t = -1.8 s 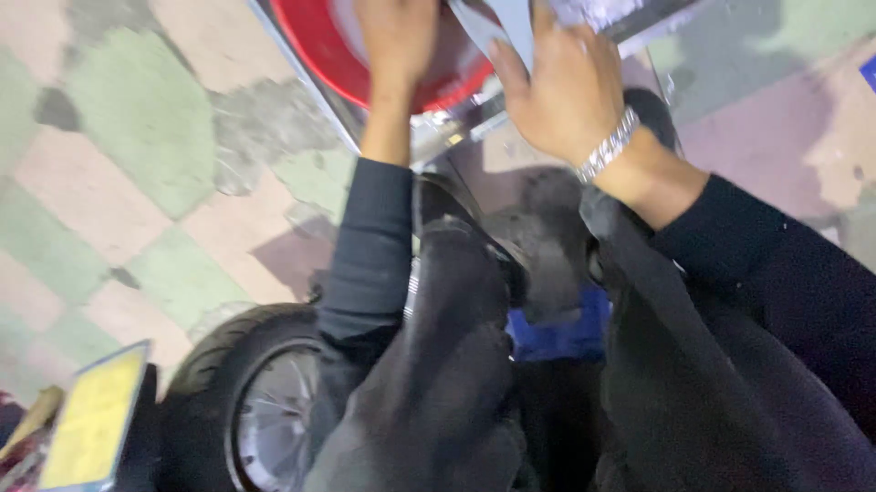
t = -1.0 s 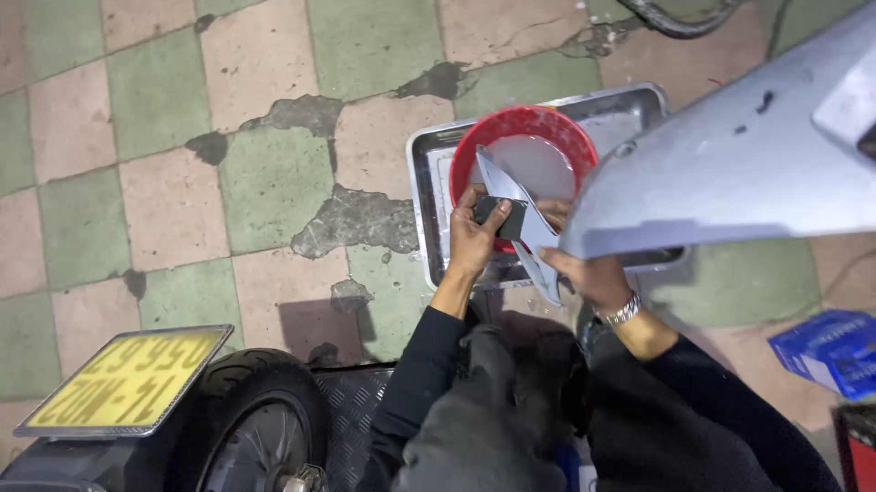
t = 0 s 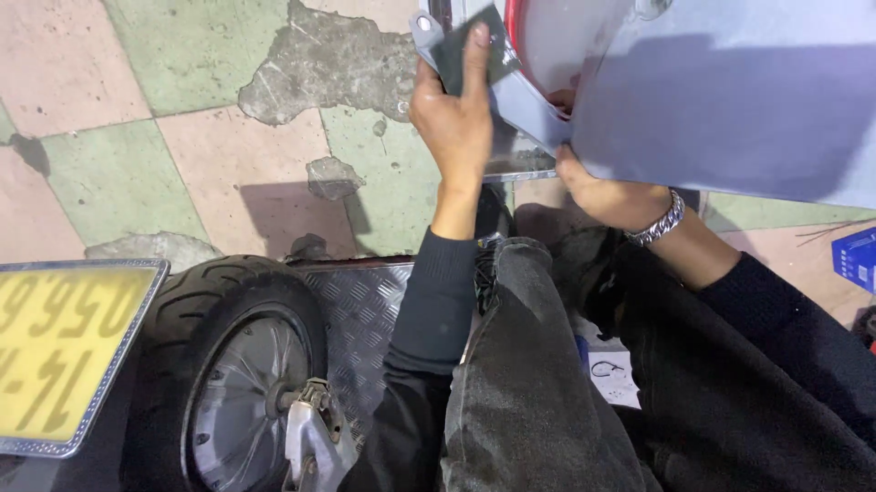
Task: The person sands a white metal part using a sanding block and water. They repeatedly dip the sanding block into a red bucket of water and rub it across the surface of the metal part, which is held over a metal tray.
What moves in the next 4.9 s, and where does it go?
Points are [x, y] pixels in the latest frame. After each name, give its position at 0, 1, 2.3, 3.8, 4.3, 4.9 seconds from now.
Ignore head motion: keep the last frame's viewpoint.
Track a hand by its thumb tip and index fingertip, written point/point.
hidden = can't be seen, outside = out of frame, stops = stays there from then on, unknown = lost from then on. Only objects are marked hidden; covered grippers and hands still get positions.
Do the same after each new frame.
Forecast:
white metal panel: [725, 102] [703, 97] [740, 45] [654, 135] [795, 53] [767, 45]
dark sanding block: [474, 52] [467, 77] [554, 68] hidden hidden [596, 107]
left hand: [484, 46]/[469, 59] [464, 69]/[457, 64] [572, 62]/[532, 45] [552, 34]/[522, 4] [551, 35]/outside [540, 34]/outside
right hand: [561, 148]/[576, 127] [562, 145]/[581, 139] [532, 206]/[570, 86] unknown

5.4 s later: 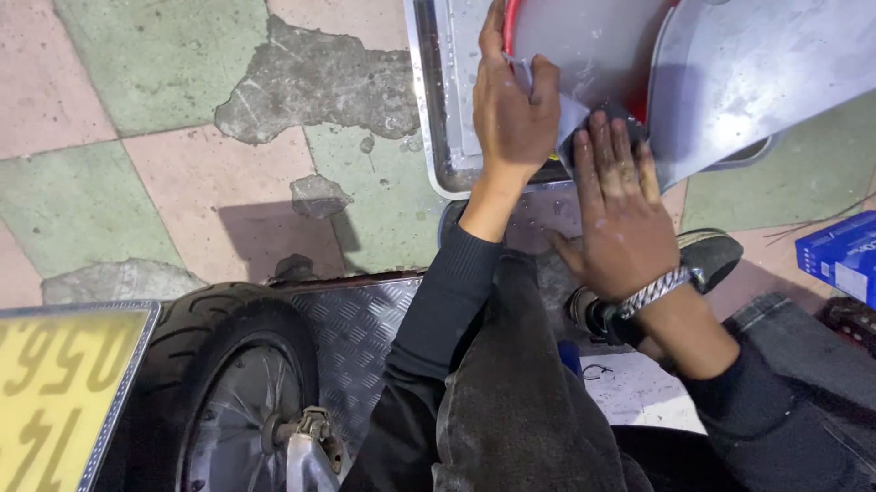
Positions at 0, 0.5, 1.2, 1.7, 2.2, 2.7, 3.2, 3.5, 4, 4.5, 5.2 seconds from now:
dark sanding block: [605, 131] [596, 107] [609, 147] [591, 114] [590, 109] [587, 132] [597, 134] [577, 132] [607, 137] [607, 149] [600, 145]
right hand: [541, 229]/[580, 135] [525, 215]/[570, 118] [559, 224]/[582, 153] [536, 204]/[573, 108] [539, 207]/[565, 110] [542, 231]/[578, 122] [554, 227]/[583, 121] [547, 209]/[576, 105] [563, 234]/[585, 135] [563, 241]/[566, 158] [567, 244]/[585, 154]

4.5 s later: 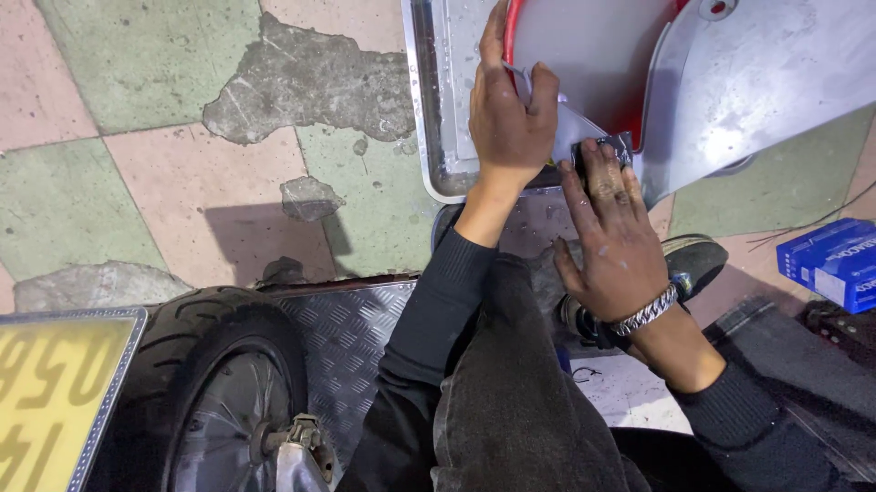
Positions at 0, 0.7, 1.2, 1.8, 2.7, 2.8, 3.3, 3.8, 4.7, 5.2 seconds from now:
white metal panel: [746, 82] [746, 81] [744, 78] [748, 82] [742, 82] [741, 81] [740, 78] [737, 78] [732, 79] [724, 82]
dark sanding block: [602, 156] [595, 152] [593, 132] [599, 129] [585, 149] [581, 148] [580, 138] [573, 117] [558, 114] [571, 142]
left hand: [537, 72]/[499, 7] [538, 64]/[500, 6] [537, 67]/[498, 2] [537, 68]/[501, 2] [538, 65]/[497, 8] [539, 66]/[497, 10] [565, 65]/outside [534, 63]/[549, 48] [540, 61]/[547, 55] [538, 62]/[545, 62]
right hand: [557, 246]/[563, 164] [561, 250]/[581, 161] [546, 225]/[576, 136] [544, 221]/[588, 132] [543, 249]/[566, 162] [533, 245]/[562, 160] [546, 216]/[554, 152] [550, 199]/[549, 138] [548, 200]/[545, 141] [546, 150]/[566, 123]

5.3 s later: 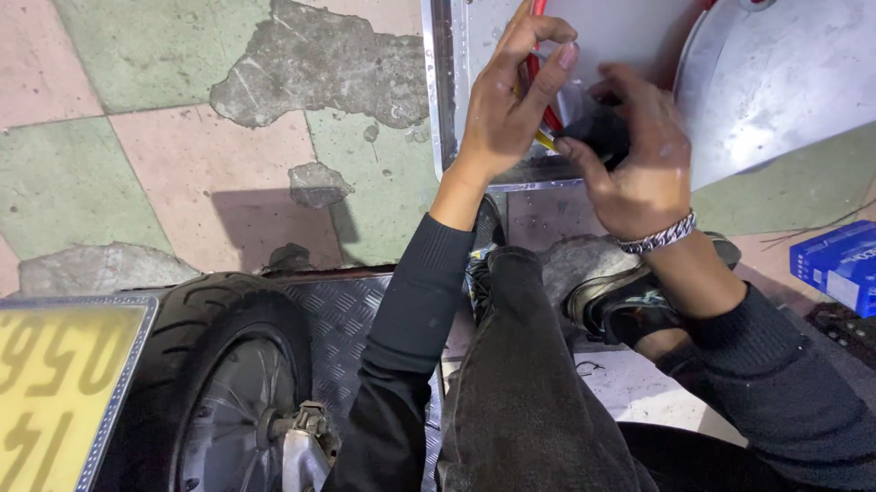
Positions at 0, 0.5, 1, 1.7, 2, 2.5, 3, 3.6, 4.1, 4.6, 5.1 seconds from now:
dark sanding block: [597, 134] [609, 150] [605, 150] [603, 150] [597, 144] [596, 138] [598, 135] [601, 153] [604, 148] [603, 170] [606, 167]
left hand: [565, 54]/[573, 45] [567, 55]/[574, 52] [567, 56]/[571, 55] [562, 61]/[562, 61] [564, 60]/[561, 63] stops
right hand: [559, 133]/[606, 67] [580, 146]/[592, 131] [577, 140]/[590, 131] [586, 141]/[587, 129] [578, 130]/[587, 122] [576, 123]/[585, 118] [577, 117]/[587, 107] [583, 140]/[591, 133] [585, 136]/[593, 128] [598, 162]/[598, 150] [594, 153]/[597, 149]

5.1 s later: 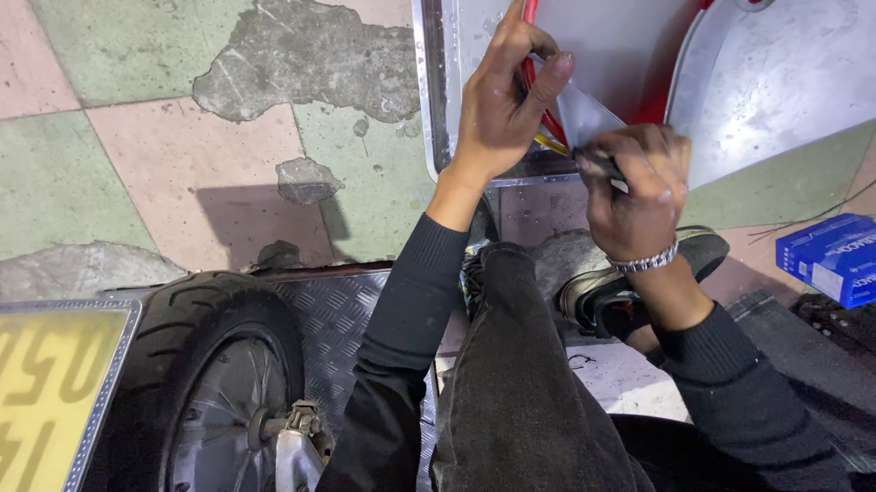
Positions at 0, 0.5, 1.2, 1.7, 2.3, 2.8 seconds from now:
dark sanding block: [600, 164] [598, 162] [602, 140] [605, 150] [601, 141] [600, 124]
right hand: [588, 150]/[590, 146] [578, 149]/[586, 142] [570, 143]/[602, 138] [564, 149]/[604, 138] [567, 149]/[601, 132] [557, 124]/[583, 116]

